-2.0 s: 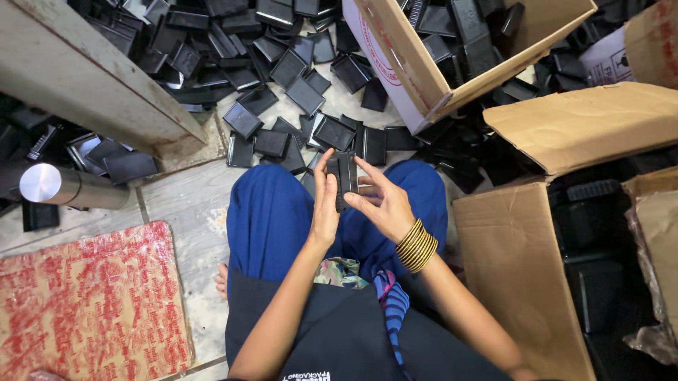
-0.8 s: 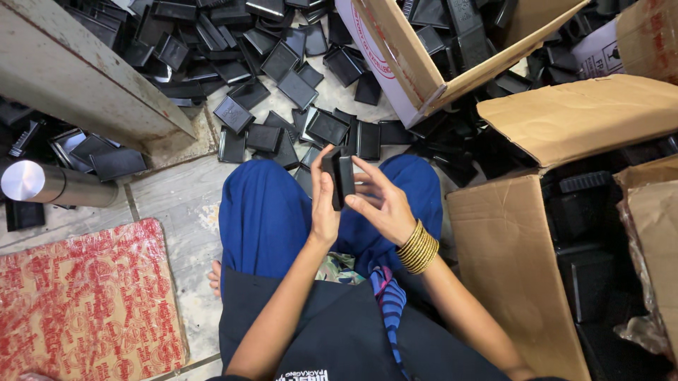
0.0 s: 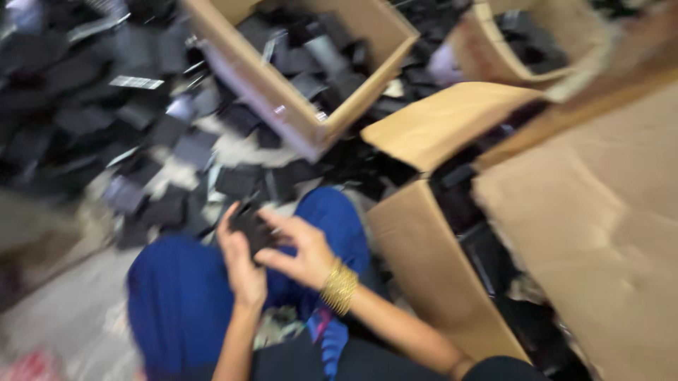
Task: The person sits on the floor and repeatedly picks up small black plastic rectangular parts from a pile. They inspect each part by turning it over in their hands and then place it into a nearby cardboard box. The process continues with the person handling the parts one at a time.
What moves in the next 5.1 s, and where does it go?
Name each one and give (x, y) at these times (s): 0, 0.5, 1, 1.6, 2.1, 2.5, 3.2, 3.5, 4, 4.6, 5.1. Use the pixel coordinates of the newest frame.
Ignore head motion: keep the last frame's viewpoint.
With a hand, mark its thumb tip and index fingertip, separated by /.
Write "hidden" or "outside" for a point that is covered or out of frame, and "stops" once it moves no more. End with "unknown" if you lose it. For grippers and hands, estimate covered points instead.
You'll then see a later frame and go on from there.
black plastic case: (251, 228) (255, 234) (265, 246) (261, 243) (334, 39) stops
black plastic case lid: hidden hidden hidden hidden hidden hidden hidden hidden (223, 191) (224, 187) (305, 171)
left hand: (231, 236)/(235, 208) (236, 237)/(239, 210) (245, 230)/(249, 239) (243, 229)/(242, 232) (213, 227)/(216, 223) (224, 229)/(227, 226) (200, 185)/(153, 164) (173, 179)/(172, 166) (205, 183)/(201, 142) (204, 234)/(191, 221) (191, 234)/(188, 221)
right hand: (262, 257)/(265, 211) (261, 262)/(262, 211) (277, 252)/(274, 223) (277, 248)/(287, 241) (281, 153)/(291, 102) (348, 114)/(399, 52) (298, 215)/(301, 206) (304, 213)/(306, 204) (305, 212)/(306, 204) (220, 200)/(231, 176) (317, 184)/(316, 170)

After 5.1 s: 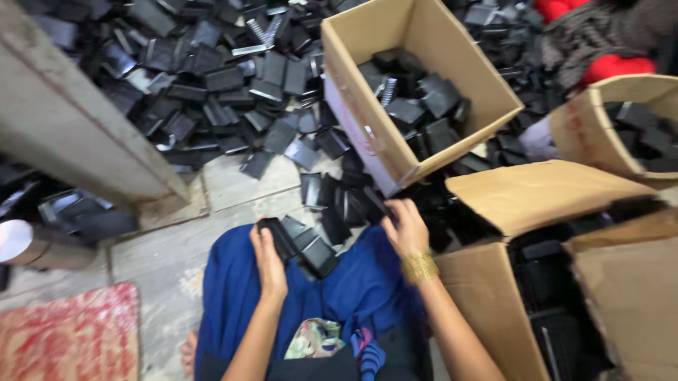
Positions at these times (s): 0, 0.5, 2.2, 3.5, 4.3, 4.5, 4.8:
black plastic case base: (278, 239) (310, 248) (319, 266) (351, 181) (439, 94) stops
black plastic case lid: (378, 204) (376, 247) (331, 268) (356, 179) (439, 94) stops
black plastic case base: hidden hidden hidden hidden (279, 132) (279, 132) (282, 150)
left hand: (264, 231)/(264, 218) (298, 238)/(305, 221) (311, 242)/(311, 235) (280, 241)/(296, 235) (264, 177)/(265, 168) (274, 154)/(278, 139) (282, 167)/(280, 162)
right hand: (385, 219)/(388, 206) (377, 268)/(388, 250) (345, 281)/(349, 256) (373, 209)/(377, 191) (361, 231)/(364, 231) stops

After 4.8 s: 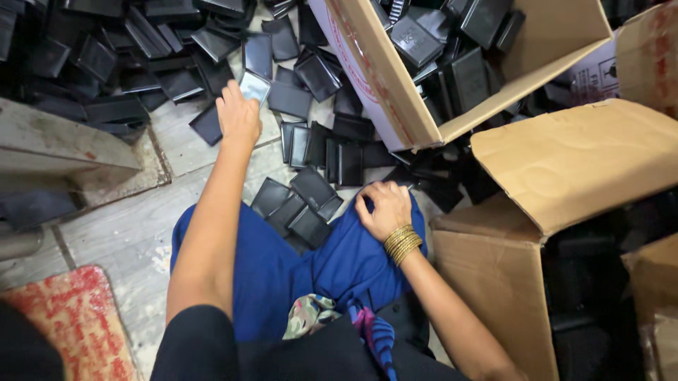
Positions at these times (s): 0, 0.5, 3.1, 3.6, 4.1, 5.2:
black plastic case base: (252, 89) (221, 230) hidden hidden (306, 229) hidden
black plastic case lid: hidden (339, 163) hidden hidden (339, 258) hidden
left hand: (255, 113)/(251, 106) (254, 189)/(209, 178) unknown
right hand: (357, 200)/(362, 198) (308, 199)/(323, 177) (372, 244)/(371, 228) unknown

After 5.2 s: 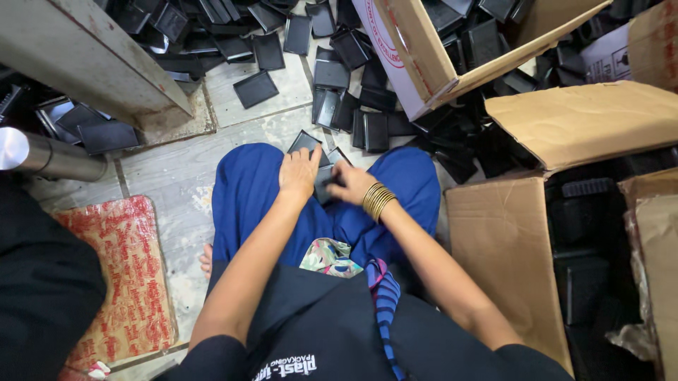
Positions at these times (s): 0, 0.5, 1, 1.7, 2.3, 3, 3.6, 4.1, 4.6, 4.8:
black plastic case base: (305, 146) (290, 143) (325, 164) (359, 179) (358, 185) (362, 161) hidden hidden hidden hidden
black plastic case lid: hidden (368, 131) (398, 191) (369, 181) (361, 184) (362, 161) hidden hidden hidden hidden
black plastic case base: hidden hidden hidden hidden hidden (342, 178) (342, 178) (345, 169) (338, 149) (337, 163)
black plastic case lid: hidden hidden hidden hidden hidden hidden (353, 112) (397, 155) (390, 183) (381, 163)
left hand: (308, 175)/(318, 140) (311, 155)/(283, 118) (309, 151)/(317, 134) (350, 172)/(355, 152) (335, 170)/(340, 158) (310, 164)/(321, 161) (290, 148)/(294, 148) (357, 192)/(351, 158) (351, 164)/(336, 125) (318, 150)/(334, 133)
right hand: (330, 189)/(337, 169) (355, 155)/(363, 146) (399, 212)/(409, 192) (365, 206)/(388, 155) (360, 215)/(376, 165) (379, 181)/(379, 161) (330, 113)/(349, 113) (413, 154)/(410, 131) (398, 209)/(416, 169) (386, 195)/(406, 152)

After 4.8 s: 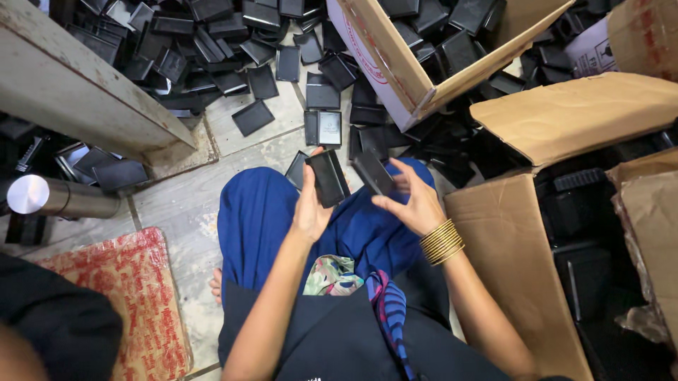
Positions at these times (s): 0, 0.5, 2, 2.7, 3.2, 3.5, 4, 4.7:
black plastic case base: (327, 178) (331, 184) outside hidden hidden hidden hidden hidden
black plastic case lid: (373, 174) (341, 179) outside hidden hidden hidden hidden hidden
black plastic case base: hidden hidden hidden (292, 184) (286, 178) (302, 179) (305, 178) (323, 193)
black plastic case lid: hidden hidden (313, 126) (321, 124) (330, 141) (316, 171) (308, 176) (322, 191)
left hand: (306, 167)/(322, 149) (314, 175)/(320, 155) (247, 170)/(269, 160) (265, 162)/(264, 153) (262, 160)/(276, 147) (288, 158)/(299, 145) (283, 158)/(293, 143) (282, 160)/(298, 172)
right hand: (377, 204)/(392, 160) (340, 215)/(350, 173) (326, 103)/(309, 87) (299, 144)/(305, 131) (321, 158)/(336, 127) (310, 192)/(323, 148) (305, 204)/(310, 159) (327, 201)/(331, 186)

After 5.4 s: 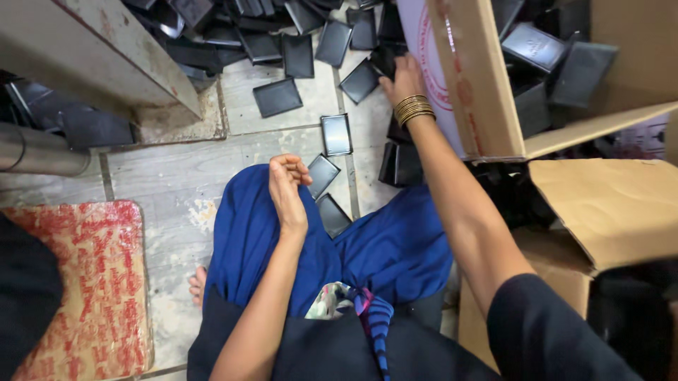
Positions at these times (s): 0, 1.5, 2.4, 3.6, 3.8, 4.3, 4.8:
black plastic case base: hidden (314, 169) (336, 180) (336, 197) (530, 79) (586, 63) (586, 63)
black plastic case lid: (386, 61) (403, 241) (354, 181) (339, 195) (530, 79) (586, 63) (586, 63)
black plastic case base: hidden (364, 128) (364, 128) (364, 128) (364, 128) (364, 119) (290, 165)
left hand: (274, 164)/(297, 161) (295, 162)/(321, 146) (331, 175)/(350, 158) (291, 177)/(313, 175) (260, 178)/(290, 157) (296, 162)/(289, 150) (263, 154)/(279, 133)
right hand: (376, 76)/(392, 48) (409, 277)/(415, 256) (355, 209)/(381, 166) (350, 231)/(356, 209) (452, 178)/(448, 146) (359, 150)/(351, 138) (334, 146)/(331, 128)

